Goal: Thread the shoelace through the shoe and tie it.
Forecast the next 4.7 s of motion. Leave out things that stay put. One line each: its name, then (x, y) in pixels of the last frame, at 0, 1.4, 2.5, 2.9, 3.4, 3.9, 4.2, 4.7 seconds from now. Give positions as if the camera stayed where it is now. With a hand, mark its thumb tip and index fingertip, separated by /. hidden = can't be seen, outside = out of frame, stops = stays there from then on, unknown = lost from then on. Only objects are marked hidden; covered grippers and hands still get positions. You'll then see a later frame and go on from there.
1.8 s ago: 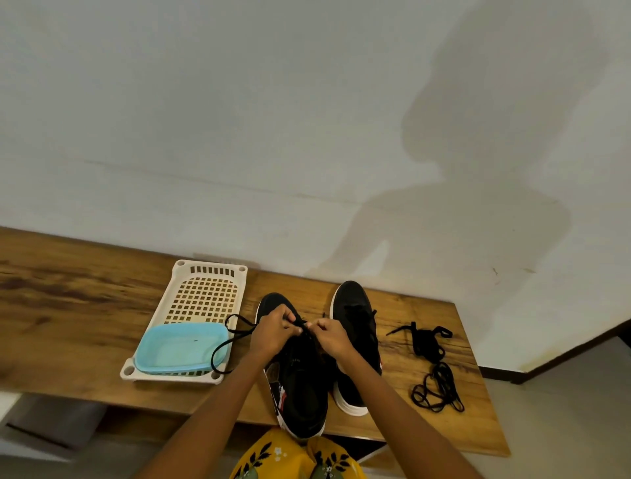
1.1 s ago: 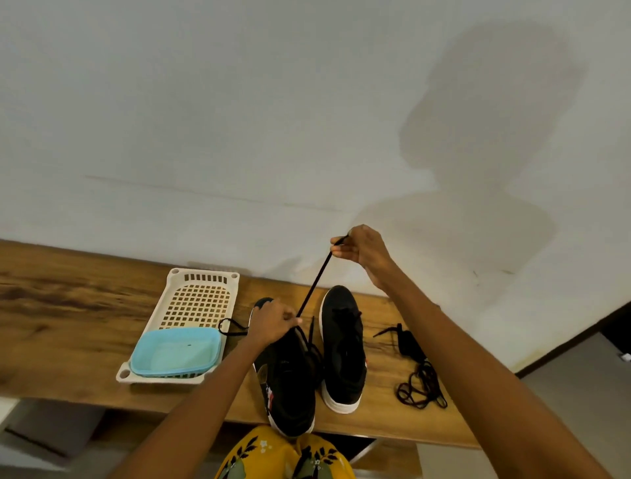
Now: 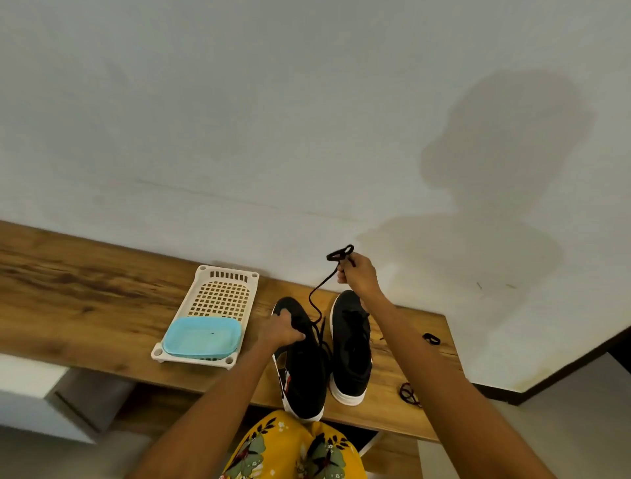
black shoelace: (325, 279) (287, 337) (295, 248) (276, 272) (273, 331) (296, 336) (309, 336) (311, 336)
left hand: (302, 336)/(284, 313) (279, 336)/(279, 334) (286, 301)/(286, 303) (269, 254)/(266, 255) (274, 301)/(278, 295) (291, 333)/(294, 333) (306, 336)/(307, 338) (307, 334)/(307, 335)
right hand: (345, 260)/(335, 260) (289, 335)/(286, 333) (311, 199)/(305, 201) (312, 258)/(316, 258) (292, 302)/(292, 305) (306, 350)/(312, 334) (319, 344)/(311, 342) (317, 344)/(308, 344)

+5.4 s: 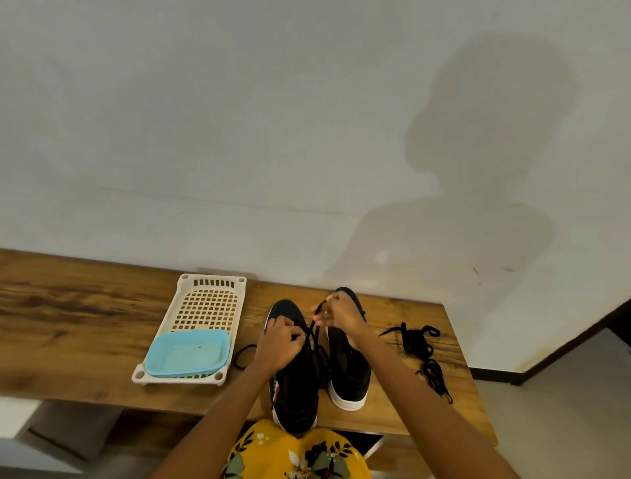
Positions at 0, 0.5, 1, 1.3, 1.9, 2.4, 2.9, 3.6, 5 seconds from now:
black shoelace: (314, 322) (322, 287) (328, 296) (322, 308) (287, 344) (282, 346) (287, 348) (276, 306) (262, 350)
left hand: (302, 333)/(305, 332) (324, 279)/(320, 279) (304, 299)/(302, 295) (306, 363)/(291, 342) (277, 357)/(276, 353) (275, 357)/(277, 354) (276, 350)/(282, 348) (275, 347)/(284, 336) (249, 358)/(246, 360)
right hand: (328, 301)/(322, 304) (343, 300)/(335, 295) (342, 285)/(332, 287) (336, 305)/(333, 315) (294, 334)/(295, 339) (291, 349)/(290, 342) (293, 349)/(289, 346) (268, 264)/(268, 262) (310, 329)/(302, 320)

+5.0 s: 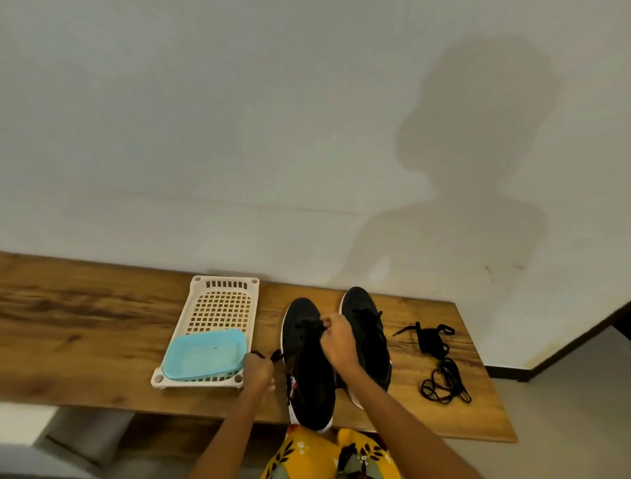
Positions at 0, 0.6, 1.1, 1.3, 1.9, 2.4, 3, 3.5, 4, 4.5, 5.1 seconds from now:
black shoelace: (281, 353) (336, 333) (384, 201) (413, 227) (375, 292) (324, 316) (308, 330) (300, 329) stops
left hand: (268, 361)/(265, 363) (299, 320)/(293, 302) (338, 251)/(347, 252) (366, 252)/(364, 216) (347, 291)/(355, 286) (325, 302)/(319, 307) (296, 335)/(306, 327) (294, 338)/(299, 320) (291, 335)/(294, 326) stops
right hand: (328, 331)/(320, 322) (328, 299)/(324, 297) (433, 167)/(421, 155) (440, 184)/(419, 166) (404, 294)/(404, 277) (322, 309)/(315, 297) (316, 319)/(311, 320) (308, 329)/(301, 330) (303, 332)/(297, 332) stops

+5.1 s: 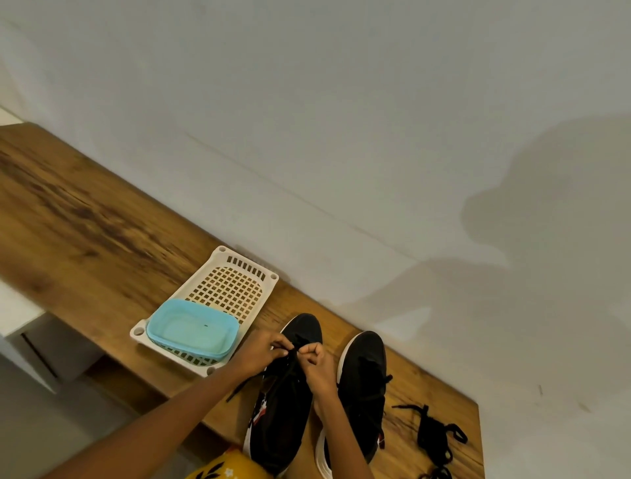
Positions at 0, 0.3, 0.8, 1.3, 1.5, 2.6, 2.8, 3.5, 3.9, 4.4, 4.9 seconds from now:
black sneaker with white sole: (284, 395) (282, 392) (285, 391) (283, 393) (290, 396) (292, 401) (292, 401) (292, 401) (295, 399) (297, 401) (300, 402)
black shoelace: (295, 352) (294, 351) (297, 348) (295, 322) (309, 317) (326, 280) (313, 294) (290, 327) (279, 322) stops
left hand: (285, 351)/(292, 345) (290, 348)/(293, 343) (289, 344)/(292, 345) (292, 324)/(299, 331) (302, 351)/(306, 349) (316, 300)/(320, 291) (297, 315)/(298, 326) (299, 326)/(301, 328) (309, 355)/(311, 356) (307, 358)/(307, 358) (310, 367)/(309, 369)
right hand: (296, 355)/(296, 354) (297, 354)/(295, 352) (299, 350)/(298, 344) (295, 320)/(295, 333) (319, 274)/(317, 281) (340, 260)/(336, 266) (338, 279)/(339, 275) (305, 342)/(298, 338) (303, 371)/(310, 381) (298, 395)/(320, 367) (327, 397)/(328, 370)

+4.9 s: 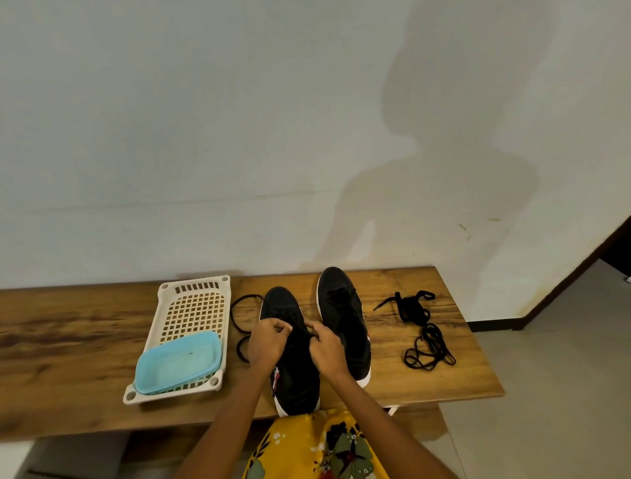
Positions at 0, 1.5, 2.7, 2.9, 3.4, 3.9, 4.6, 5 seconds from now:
black shoelace: (241, 308) (300, 266) (305, 309) (307, 325) (274, 334) (269, 340) (272, 322) (259, 291)
left hand: (288, 325)/(290, 327) (303, 244)/(300, 251) (285, 322)/(271, 323) (290, 330)/(273, 334) (266, 338)/(266, 342) (266, 340)/(272, 342) (267, 318)/(270, 318) (267, 323)/(276, 312)
right hand: (314, 336)/(304, 318) (326, 262)/(319, 262) (306, 310)/(310, 313) (308, 317)/(316, 322) (277, 331)/(276, 330) (278, 332)/(284, 336) (276, 329)/(275, 322) (252, 253)/(258, 264)

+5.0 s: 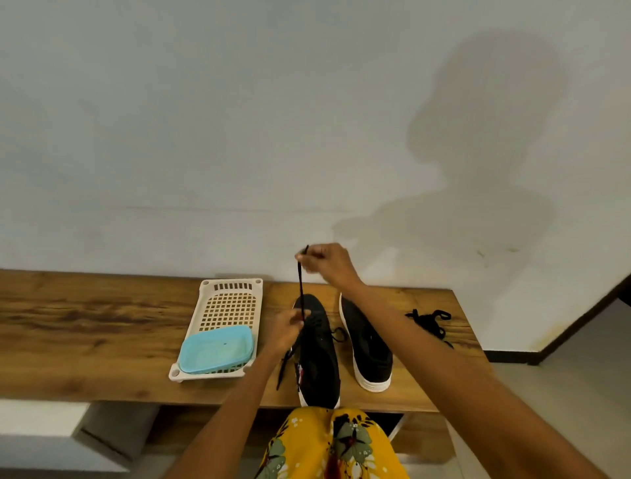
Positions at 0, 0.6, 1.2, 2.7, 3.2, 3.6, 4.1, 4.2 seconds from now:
black shoelace: (301, 289) (294, 290) (275, 304) (313, 345) (276, 342) (276, 346) stops
left hand: (300, 321)/(308, 312) (271, 265)/(278, 260) (251, 277)/(260, 278) (315, 343)/(317, 341) (313, 337)/(315, 339) (319, 339)/(321, 342) (319, 334)/(320, 335) (319, 332)/(318, 330)
right hand: (298, 256)/(302, 266) (335, 261)/(333, 264) (320, 278)/(320, 276) (309, 343)/(314, 356) (319, 338)/(322, 328) (330, 335)/(326, 331) (330, 336)/(322, 338) (330, 337)/(323, 339)

